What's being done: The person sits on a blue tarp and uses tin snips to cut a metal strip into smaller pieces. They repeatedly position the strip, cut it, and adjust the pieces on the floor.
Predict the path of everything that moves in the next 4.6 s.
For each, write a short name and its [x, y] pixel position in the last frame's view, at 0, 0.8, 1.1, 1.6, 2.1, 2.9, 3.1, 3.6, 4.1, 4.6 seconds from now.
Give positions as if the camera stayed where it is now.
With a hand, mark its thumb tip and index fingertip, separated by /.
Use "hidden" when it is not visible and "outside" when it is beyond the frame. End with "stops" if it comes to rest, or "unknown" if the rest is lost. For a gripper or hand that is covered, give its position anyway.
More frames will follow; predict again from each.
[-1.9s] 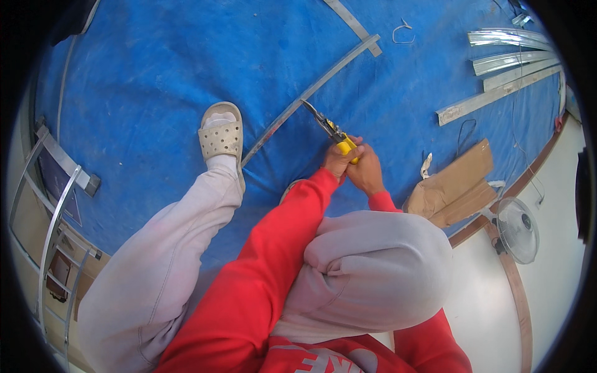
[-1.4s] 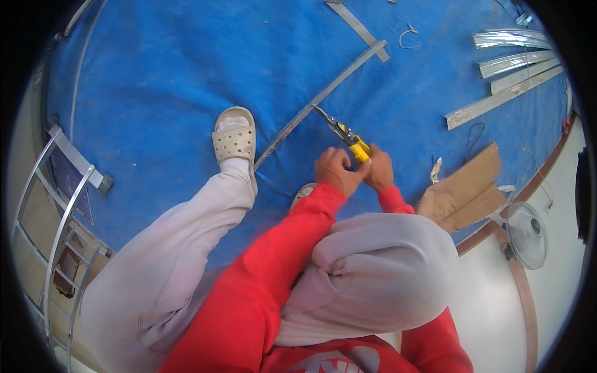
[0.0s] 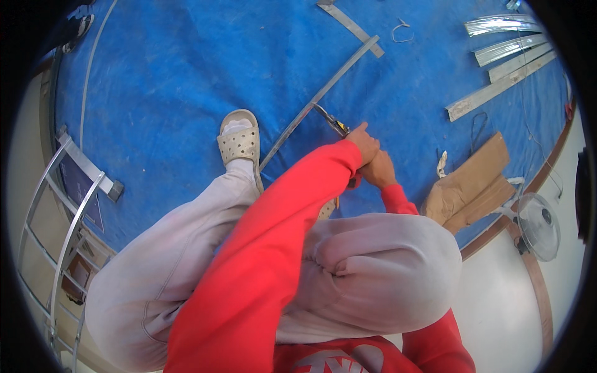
yellow and black tin snips: [339, 128] [351, 140] [345, 138] stops
left hand: [368, 152]/[367, 147] [361, 140]/[342, 143] [366, 141]/[348, 133] [375, 151]/[355, 134] [374, 152]/[357, 135] [375, 151]/[359, 132] [373, 150]/[362, 133] [379, 150]/[374, 135] stops
right hand: [356, 160]/[362, 156] [359, 170]/[367, 152] [353, 165]/[361, 148] [357, 161]/[361, 143] [358, 160]/[362, 145] [358, 159]/[358, 147] [360, 158]/[360, 147] [359, 155]/[363, 145] [361, 155]/[363, 144] [356, 159]/[358, 147]

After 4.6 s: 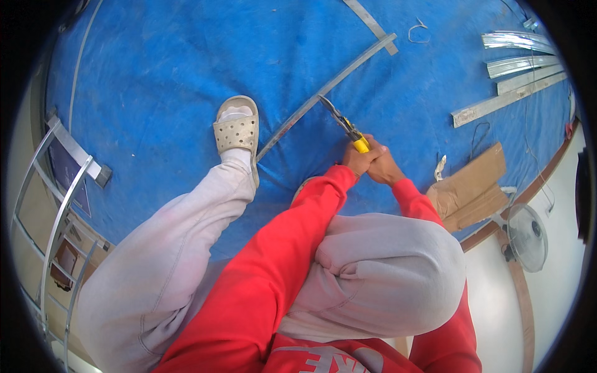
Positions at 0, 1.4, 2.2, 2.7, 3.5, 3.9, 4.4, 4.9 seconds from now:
left hand: [383, 147]/[374, 137] [383, 148]/[377, 135] [381, 144]/[375, 137] [382, 137]/[371, 134] [381, 132]/[375, 139] [387, 145]/[375, 131] [383, 137]/[377, 139] [381, 140]/[375, 139]

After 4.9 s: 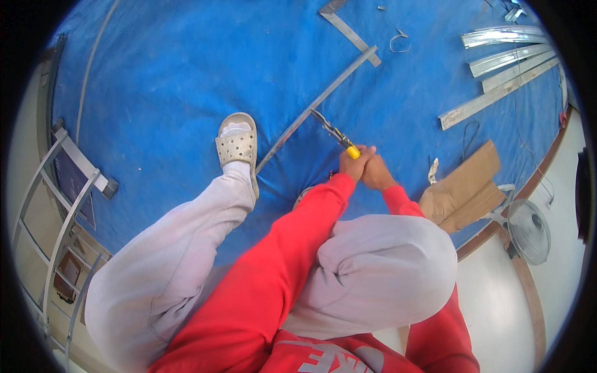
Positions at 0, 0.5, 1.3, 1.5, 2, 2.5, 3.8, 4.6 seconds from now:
yellow and black tin snips: [340, 138] [363, 154] [358, 147] [359, 147] [353, 148] [350, 151] [382, 122] [392, 121]
long straight metal strip: [306, 113] [306, 113] [306, 113] [306, 113] [309, 95] [309, 91] [311, 95] [319, 111]
left hand: [372, 148]/[367, 147] [374, 177]/[357, 166] [385, 284]/[398, 267] [385, 269]/[400, 253] [294, 125]/[281, 116] [292, 121]/[289, 111] [298, 122]/[292, 115] [302, 126]/[295, 124]
right hand: [352, 165]/[350, 150] [362, 184]/[368, 169] [358, 176]/[380, 156] [360, 175]/[380, 154] [349, 175]/[358, 160] [345, 173]/[349, 160] [378, 145]/[390, 134] [332, 97]/[336, 95]

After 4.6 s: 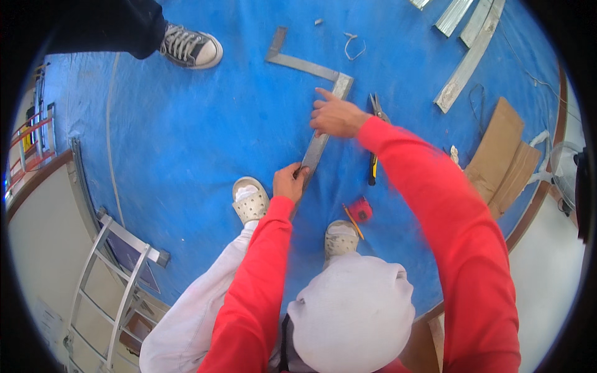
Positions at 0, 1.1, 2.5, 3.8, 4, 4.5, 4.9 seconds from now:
yellow and black tin snips: [377, 132] [377, 132] hidden [382, 135] [382, 133] [382, 136] [364, 157]
long straight metal strip: [316, 147] [321, 143] [296, 204] [304, 143] [304, 139] [303, 144] [300, 152]
left hand: [305, 168]/[300, 168] [316, 166]/[310, 170] [314, 170]/[307, 170] [299, 167]/[288, 173] [305, 162]/[288, 170] [305, 161]/[283, 157] [371, 169]/[363, 160]
right hand: [318, 132]/[321, 128] [351, 216]/[358, 195] [113, 71]/[149, 33] [362, 161]/[397, 136] [362, 160]/[398, 132] [375, 159]/[400, 141] [359, 185]/[358, 166]

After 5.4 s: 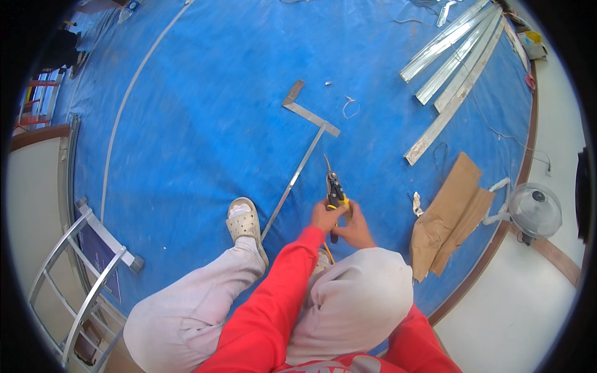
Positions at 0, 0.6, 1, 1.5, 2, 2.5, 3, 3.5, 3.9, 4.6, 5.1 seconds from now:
yellow and black tin snips: [334, 188] [326, 207] [322, 216] [324, 209] [320, 205] stops
left hand: [349, 206]/[343, 201] [340, 211]/[333, 204] [338, 222]/[337, 210] [340, 213]/[337, 204] [339, 205]/[334, 200] [338, 204]/[332, 201] [335, 197]/[334, 200] [330, 193]/[330, 201] [333, 194]/[330, 199] [341, 198]/[339, 200] [339, 200]/[338, 200]
right hand: [331, 224]/[344, 202] [337, 234]/[348, 206] [330, 240]/[329, 210] [330, 233]/[329, 203] [329, 224]/[327, 204] [326, 225]/[325, 205] [329, 223]/[330, 204] [332, 223]/[341, 205] [334, 219]/[341, 211] stops

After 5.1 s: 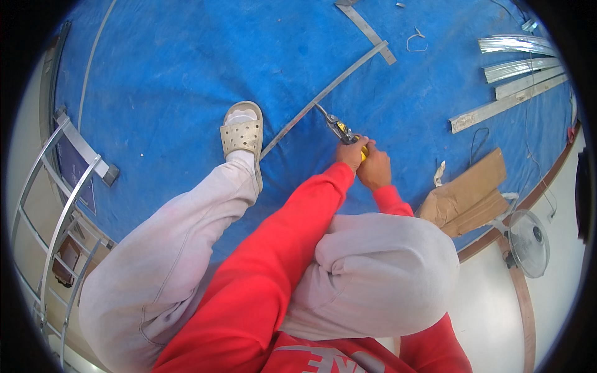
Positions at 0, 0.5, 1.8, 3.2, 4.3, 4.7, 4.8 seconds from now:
left hand: [365, 136]/[363, 136] [365, 138]/[362, 138] [359, 151]/[354, 136] [359, 142]/[351, 137] [361, 151]/[351, 138] stops
right hand: [355, 154]/[364, 148] [351, 158]/[360, 147] [350, 175]/[354, 150] [346, 167]/[352, 153] [345, 166]/[347, 144] stops

